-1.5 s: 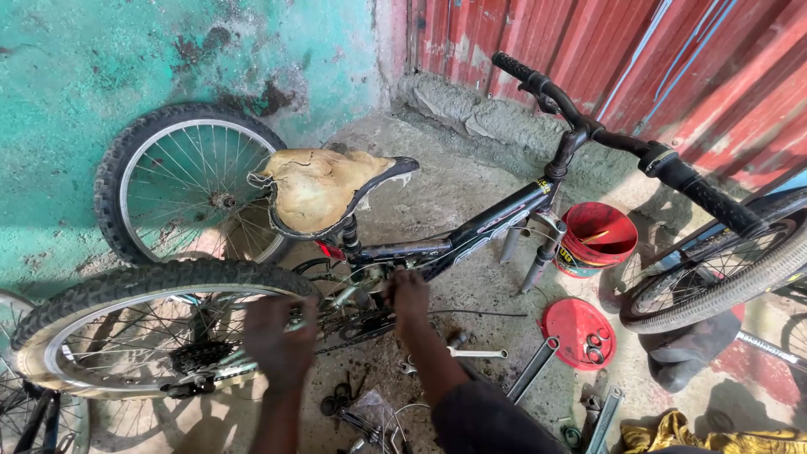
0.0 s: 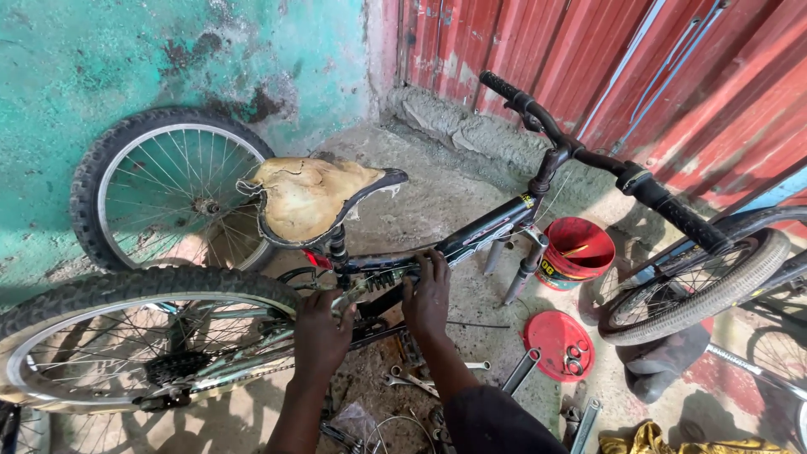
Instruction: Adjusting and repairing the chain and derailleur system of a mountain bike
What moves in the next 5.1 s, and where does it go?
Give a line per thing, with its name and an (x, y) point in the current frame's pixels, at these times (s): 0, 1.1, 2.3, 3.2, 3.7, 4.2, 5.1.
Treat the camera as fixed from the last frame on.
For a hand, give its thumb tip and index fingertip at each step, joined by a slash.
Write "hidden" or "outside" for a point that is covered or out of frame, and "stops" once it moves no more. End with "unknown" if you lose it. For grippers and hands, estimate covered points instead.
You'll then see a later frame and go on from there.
thin steel gear cable: (393, 265) (401, 263) (430, 262) (429, 257) (430, 260) (426, 257) (425, 266)
left hand: (351, 310)/(340, 293) (317, 297)/(301, 291) (344, 279)/(340, 288) (351, 288)/(340, 295) stops
right hand: (407, 280)/(417, 256) (410, 276)/(416, 264) (555, 193)/(545, 198) (551, 193)/(538, 200) (551, 197)/(540, 203) (538, 234)/(534, 238) (441, 263)/(437, 269)

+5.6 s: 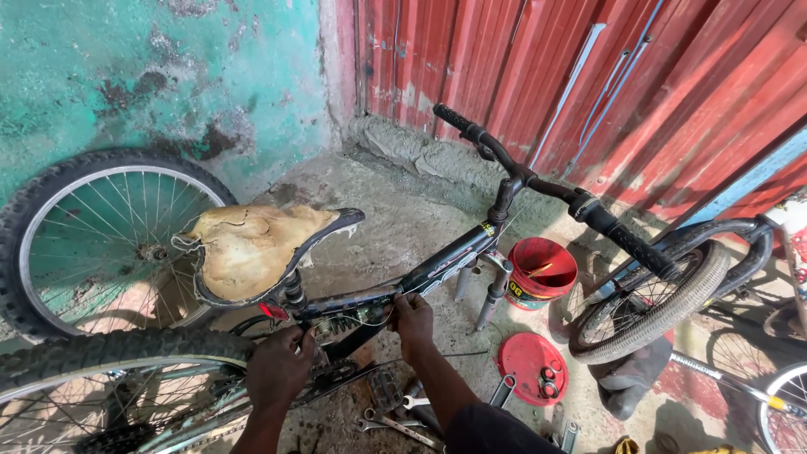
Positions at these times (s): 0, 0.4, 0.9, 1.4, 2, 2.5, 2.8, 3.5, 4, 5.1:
thin steel gear cable: (391, 309) (403, 298) (401, 294) (401, 293) (403, 296) stops
right hand: (400, 295)/(398, 302) (426, 301)/(418, 307) (387, 322)/(397, 341) (390, 314)/(400, 295) (546, 199)/(545, 197) (516, 225)/(507, 232) (525, 224)/(513, 229) (517, 228)/(508, 232) stops

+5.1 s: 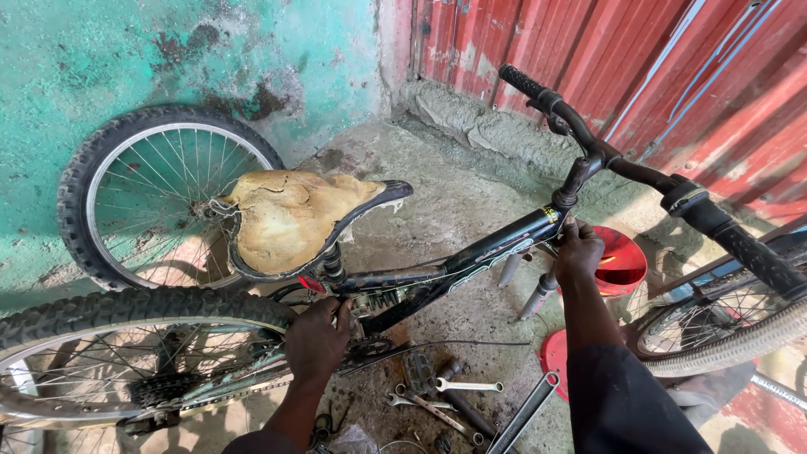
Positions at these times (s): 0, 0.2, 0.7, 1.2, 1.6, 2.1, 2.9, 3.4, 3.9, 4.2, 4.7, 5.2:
black cable housing: (454, 342) (454, 342) (454, 342) (454, 342) (454, 342) (454, 342) (454, 342) (454, 342) (454, 342) (454, 342) (417, 329) (458, 322)
left hand: (348, 306)/(335, 316) (347, 305)/(334, 313) (346, 304)/(334, 314) (346, 305)/(333, 316) (346, 304)/(333, 314) (347, 304)/(334, 316) (371, 300)/(333, 322) (376, 301)/(336, 328) (367, 305)/(340, 321) (354, 337)/(332, 319) (363, 350)/(375, 369) (382, 322)/(398, 325)
right hand: (572, 217)/(562, 223) (572, 218)/(563, 222) (571, 218)/(561, 220) (574, 217)/(563, 221) (572, 215)/(563, 219) (573, 216)/(564, 218) (577, 217)/(568, 223) (579, 218)/(570, 223) (588, 239)/(598, 246) (432, 321)/(440, 318) (421, 319)/(440, 322) (547, 274)/(580, 270)

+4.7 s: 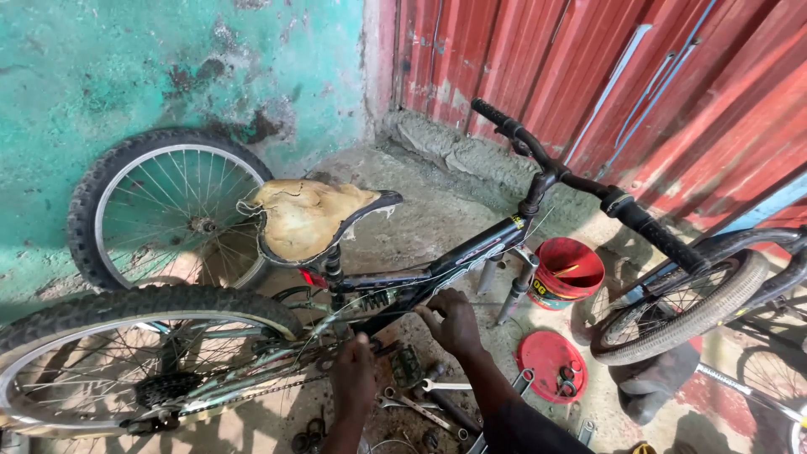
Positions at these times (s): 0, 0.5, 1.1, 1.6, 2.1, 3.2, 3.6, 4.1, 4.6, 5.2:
black cable housing: (414, 313) (448, 311) (464, 295) (475, 282) (471, 270) (476, 263) (477, 277) (480, 278) (478, 278) (473, 271)
left hand: (363, 341)/(373, 360) (378, 318)/(392, 320) (379, 293)/(388, 301) (377, 294)/(383, 298) (371, 294)/(376, 294) (375, 293)/(379, 295) (381, 294)/(384, 292) (380, 293)/(383, 295) (382, 297)/(384, 295) (375, 297)/(377, 299)
right hand: (414, 309)/(430, 314) (521, 272)/(548, 267) (583, 261)/(596, 258) (599, 252)/(601, 244) (595, 230)/(617, 220) (608, 216)/(626, 204) (606, 228)/(614, 220) (609, 225)/(623, 215) (622, 230)/(641, 205) (604, 207)/(594, 203)

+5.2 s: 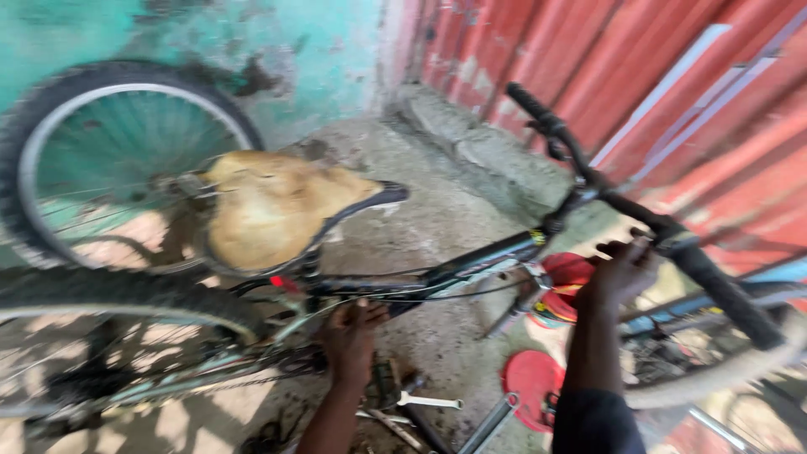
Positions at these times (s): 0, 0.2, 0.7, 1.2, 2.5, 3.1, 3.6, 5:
black cable housing: (482, 291) (492, 280) (494, 265) (493, 269) (489, 272) (488, 272) (490, 272) (455, 402)
left hand: (363, 304)/(365, 305) (361, 303)/(368, 307) (360, 303)/(368, 305) (360, 306)/(367, 306) (360, 305)/(366, 308) (361, 306)/(366, 308) (362, 306)/(367, 309) (369, 348)/(387, 365)
right hand: (648, 239)/(634, 231) (631, 220)/(628, 216) (655, 230)/(658, 225) (651, 232)/(648, 226) (656, 220)/(652, 214) (658, 222)/(649, 219) (664, 230)/(652, 220) (449, 337)/(449, 341)

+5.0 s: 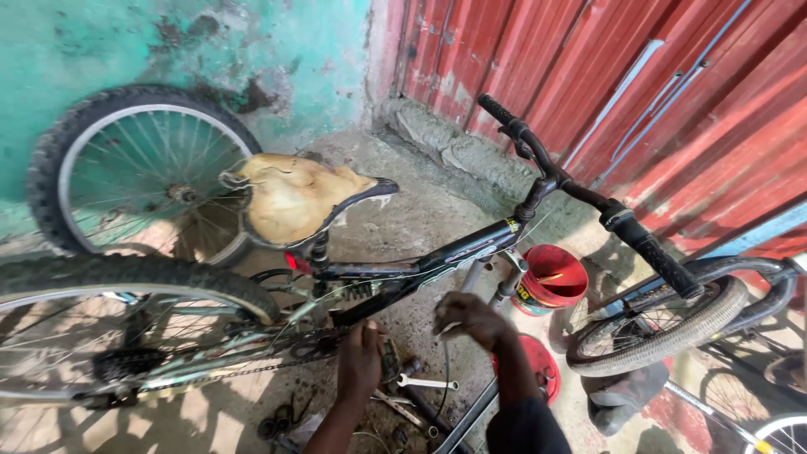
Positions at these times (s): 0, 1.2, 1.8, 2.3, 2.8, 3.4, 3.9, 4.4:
black cable housing: (446, 366) (266, 379) (275, 374) (299, 373) (338, 394) (389, 421) hidden hidden
thin steel gear cable: (416, 277) (396, 288) (428, 277) (451, 268) (495, 283) (436, 330) (453, 338) (475, 350)
left hand: (372, 322)/(387, 338) (277, 386)/(297, 383) (288, 384)/(303, 381) (312, 379)/(328, 381) (436, 367)/(443, 346) (417, 448)/outside outside (453, 373)/(449, 329)
right hand: (440, 311)/(440, 316) (291, 335)/(292, 318) (453, 268)/(440, 277) (468, 257)/(461, 258) (547, 310)/(538, 303) (641, 299)/(645, 304) (499, 327)/(494, 323) (500, 359)/(496, 368)

